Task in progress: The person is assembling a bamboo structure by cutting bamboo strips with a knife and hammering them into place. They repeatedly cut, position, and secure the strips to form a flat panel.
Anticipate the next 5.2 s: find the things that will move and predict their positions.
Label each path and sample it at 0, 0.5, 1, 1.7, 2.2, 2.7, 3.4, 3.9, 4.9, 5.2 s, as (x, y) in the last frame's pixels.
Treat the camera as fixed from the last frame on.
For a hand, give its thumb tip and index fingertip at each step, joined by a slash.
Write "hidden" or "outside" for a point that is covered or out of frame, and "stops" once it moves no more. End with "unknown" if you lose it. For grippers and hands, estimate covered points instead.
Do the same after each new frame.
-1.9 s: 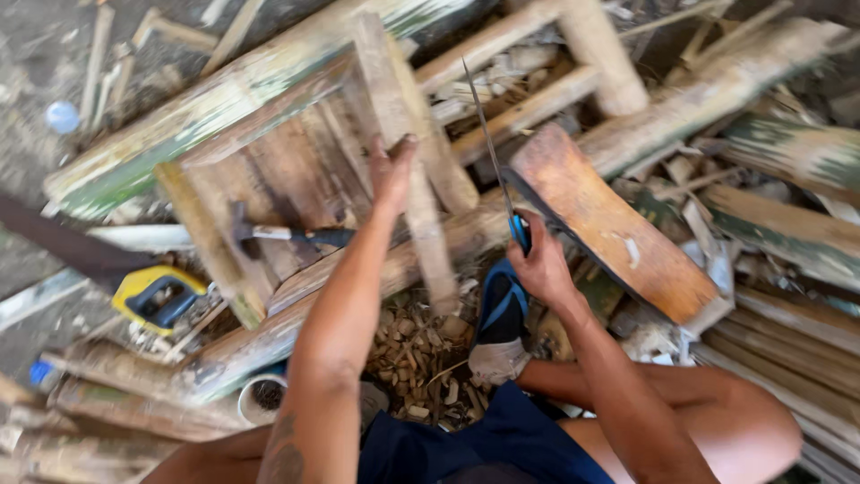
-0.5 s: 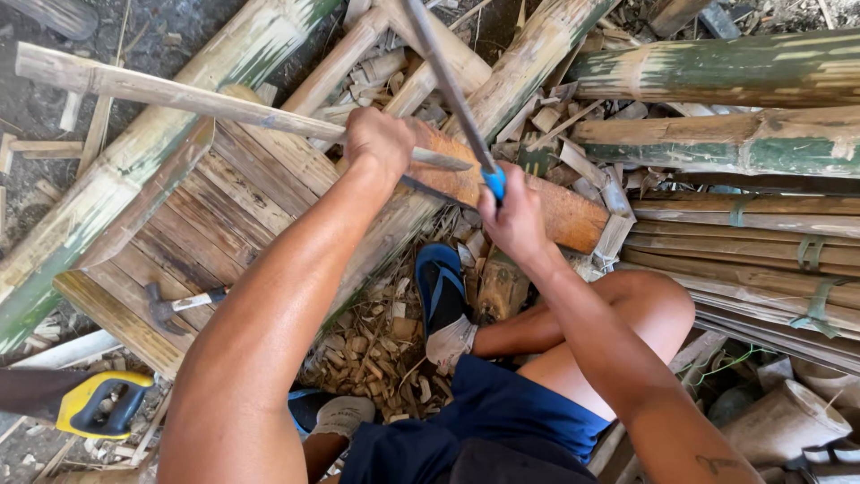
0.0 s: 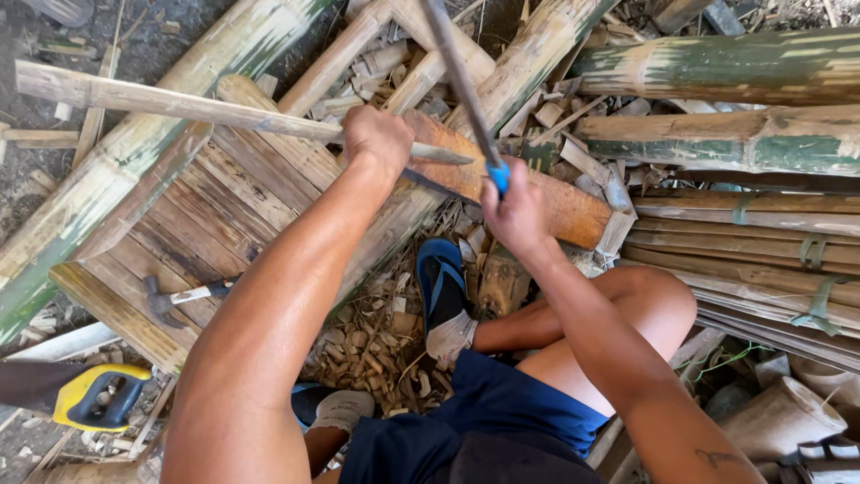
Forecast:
long knife with blue handle: (466, 94) (471, 92) (491, 88) (443, 126) (448, 118) (471, 125) (460, 140) (473, 146) (338, 143) (341, 147)
bamboo strip with curved tip: (242, 117) (242, 117) (243, 123) (242, 124) (242, 130) (242, 145) (328, 255) (352, 240) (314, 180) (305, 186)
left hand: (383, 152)/(380, 146) (387, 150)/(381, 139) (384, 146)/(380, 144) (380, 147)/(377, 148) (380, 149)/(377, 148) (382, 149)/(380, 150) (399, 209)/(386, 208) (355, 186)/(344, 177) (305, 157)/(256, 144) (291, 160)/(241, 149)
right hand: (488, 180)/(494, 172) (491, 182)/(499, 172) (492, 180)/(500, 172) (475, 191)/(489, 186) (478, 196)/(489, 190) (480, 208)/(491, 202) (460, 208)/(456, 214) (470, 205)/(470, 217) (379, 212)/(391, 206) (380, 212)/(395, 209)

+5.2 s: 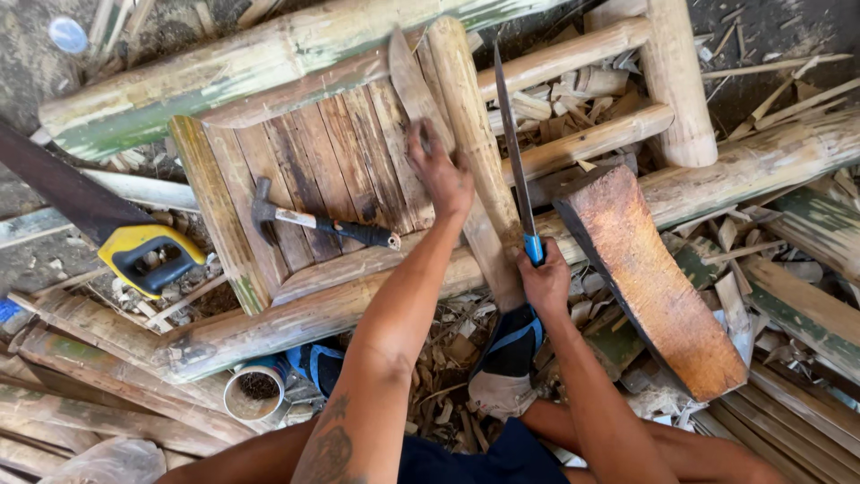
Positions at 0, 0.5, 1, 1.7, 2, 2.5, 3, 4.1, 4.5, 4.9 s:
long knife with blue handle: (517, 164) (531, 164) (663, 192) (622, 160) (611, 149) (531, 180) (526, 179) (602, 178) (673, 190) (614, 176)
bamboo strip with curved tip: (460, 181) (472, 177) (435, 241) (433, 229) (463, 227) (462, 191) (472, 169) (485, 144) (401, 163) (411, 131)
left hand: (458, 147)/(425, 115) (473, 150)/(437, 112) (497, 239)/(518, 190) (496, 237)/(517, 184) (510, 229)/(513, 172) (472, 146)/(427, 115) (478, 142)/(427, 107) (494, 120)/(486, 97) (527, 193)/(538, 174) (524, 188)/(547, 172)
right hand: (517, 249)/(531, 253) (525, 251)/(536, 255) (630, 276)/(647, 267) (616, 248)/(630, 245) (614, 225)/(632, 224) (520, 269)/(536, 277) (516, 265)/(533, 263) (565, 264)/(576, 267) (652, 273)/(672, 260) (622, 263)/(632, 261)

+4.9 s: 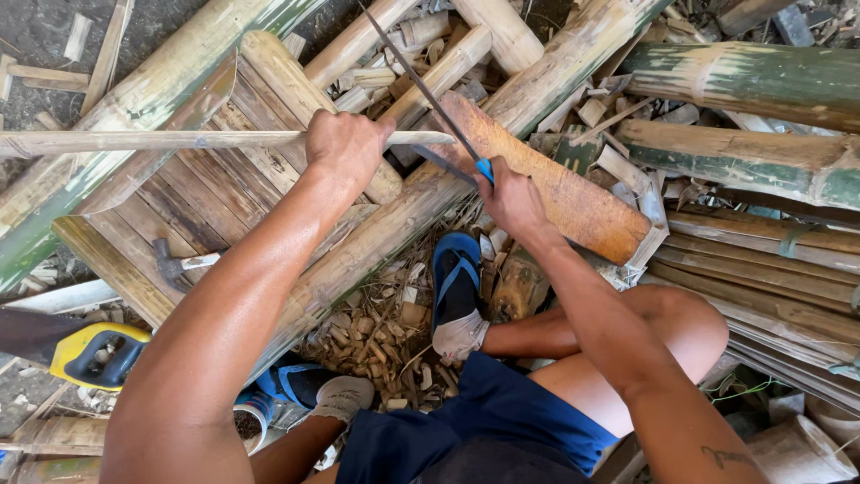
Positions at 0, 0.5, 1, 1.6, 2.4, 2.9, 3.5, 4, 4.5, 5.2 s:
long knife with blue handle: (437, 105) (440, 97) (455, 94) (433, 96) (440, 102) (435, 108) (465, 116) (464, 133) (488, 176) (511, 191)
bamboo strip with curved tip: (228, 138) (224, 137) (228, 137) (223, 145) (224, 139) (238, 145) (245, 152) (245, 147) (372, 216) hidden
left hand: (360, 147)/(377, 126) (359, 141)/(379, 125) (359, 153)/(375, 123) (357, 144)/(377, 126) (359, 138)/(374, 131) (357, 141)/(379, 134) (361, 135)/(379, 126) (366, 136)/(379, 130) (406, 202)/(386, 180) unknown
right hand: (481, 176)/(490, 170) (478, 173)/(489, 163) (483, 170)/(491, 163) (477, 164)/(488, 159) (478, 173)/(490, 161) (479, 175)/(493, 168) (488, 183)/(502, 172) (489, 191)/(505, 184) (491, 218)/(487, 219) (501, 216)/(511, 217)

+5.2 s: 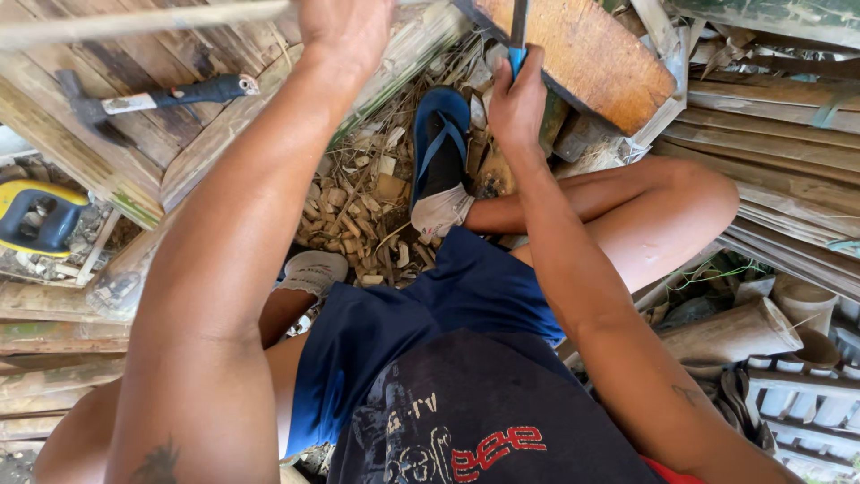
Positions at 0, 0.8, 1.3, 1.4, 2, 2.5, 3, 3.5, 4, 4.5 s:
long knife with blue handle: (519, 20) (491, 1) outside (484, 6) outside outside outside outside outside outside
bamboo strip with curved tip: hidden hidden (219, 30) (270, 89) (320, 35) outside outside outside outside outside
right hand: (502, 59)/(515, 61) (486, 56)/(502, 48) (485, 55)/(489, 62) (480, 59)/(474, 74) (439, 56)/(451, 57) (372, 36)/(388, 28) (370, 34)/(384, 17) (371, 34)/(384, 16) (371, 29)/(382, 14) (385, 32)/(400, 23)

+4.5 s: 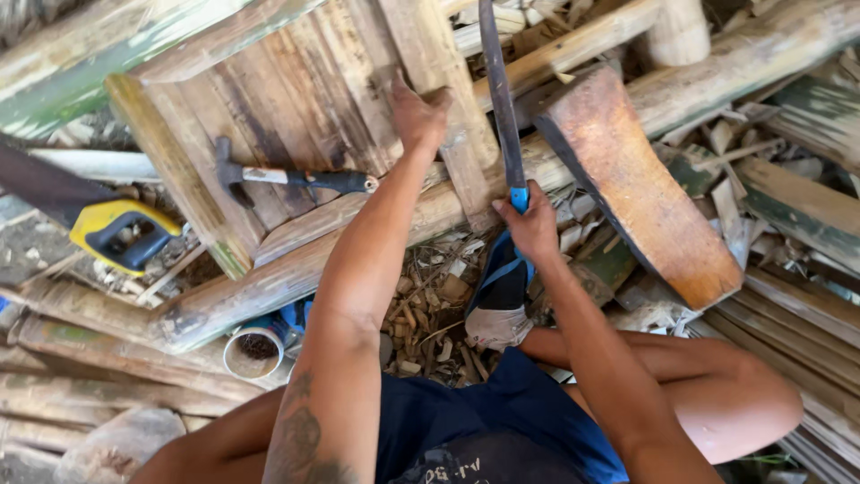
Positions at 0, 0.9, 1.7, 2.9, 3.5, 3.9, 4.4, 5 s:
long knife with blue handle: (505, 114) (604, 138) (601, 132) (630, 137) (613, 150) (596, 131) (465, 128) (493, 118)
bamboo strip with curved tip: (437, 101) (389, 77) (388, 78) (381, 79) (398, 148) (398, 144) (431, 118) (430, 117)
left hand: (448, 88)/(389, 59) (457, 125)/(447, 109) (455, 114)/(450, 111) (452, 117)/(441, 116) (446, 172)/(433, 163) (402, 137)/(392, 122) (422, 110)/(397, 94) (417, 113)/(399, 100)
right hand: (499, 202)/(513, 199) (604, 208)/(619, 206) (599, 204)/(615, 202) (603, 211)/(617, 209) (572, 209)/(558, 221) (538, 210)/(542, 213) (473, 211)/(490, 212) (476, 208)/(494, 203)

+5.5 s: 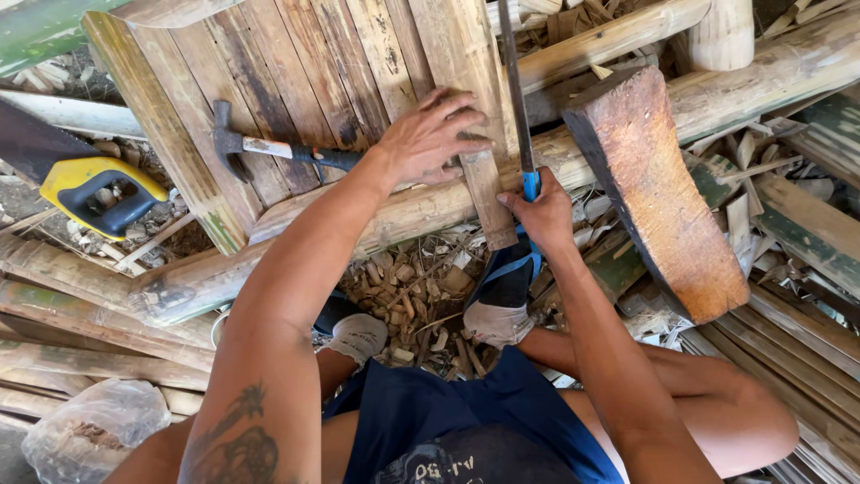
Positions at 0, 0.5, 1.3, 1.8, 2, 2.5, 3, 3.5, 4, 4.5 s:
long knife with blue handle: (517, 97) (505, 71) (763, 137) (601, 89) (586, 90) (593, 104) (732, 128) (711, 103) (722, 133) (673, 168)
bamboo strip with curved tip: (461, 94) (457, 90) (478, 141) (478, 168) (474, 170) (501, 181) (675, 156) (640, 182) (672, 170) (632, 182)
left hand: (451, 177)/(487, 141) (452, 181)/(485, 149) (532, 201)/(551, 159) (582, 167)/(563, 106) (577, 166)/(557, 102) (493, 207)/(504, 154) (571, 241)/(571, 208) (567, 255)/(573, 215) (559, 262)/(570, 231) (535, 250)/(540, 218)
right hand: (501, 194)/(523, 187) (502, 160)/(518, 163) (690, 233)/(715, 209) (590, 201)/(614, 178) (586, 200)/(608, 179) (593, 199)/(616, 192) (661, 195)/(682, 194) (663, 202)/(685, 198) (656, 214)/(678, 210) (642, 223)/(656, 220)

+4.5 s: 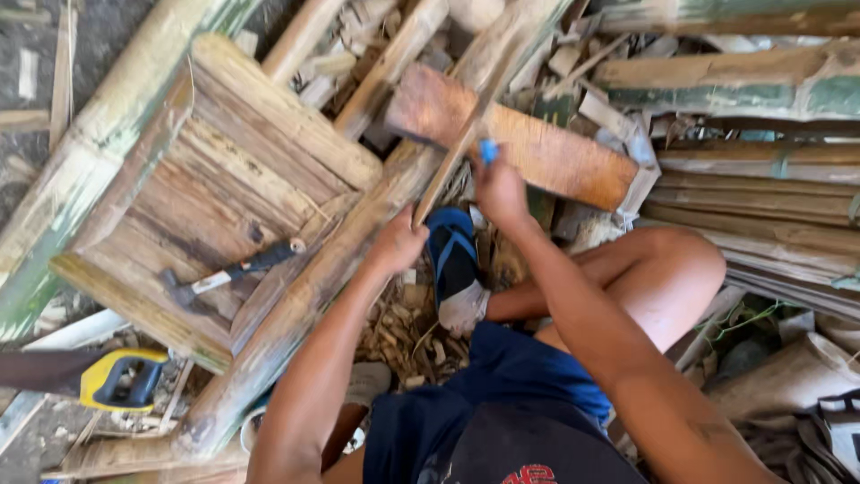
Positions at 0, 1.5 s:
long knife with blue handle: (481, 114) (500, 94)
bamboo strip with curved tip: (464, 141) (454, 242)
left hand: (428, 233)/(421, 208) (456, 194)/(467, 218)
right hand: (490, 165)/(501, 157) (504, 177)/(514, 161)

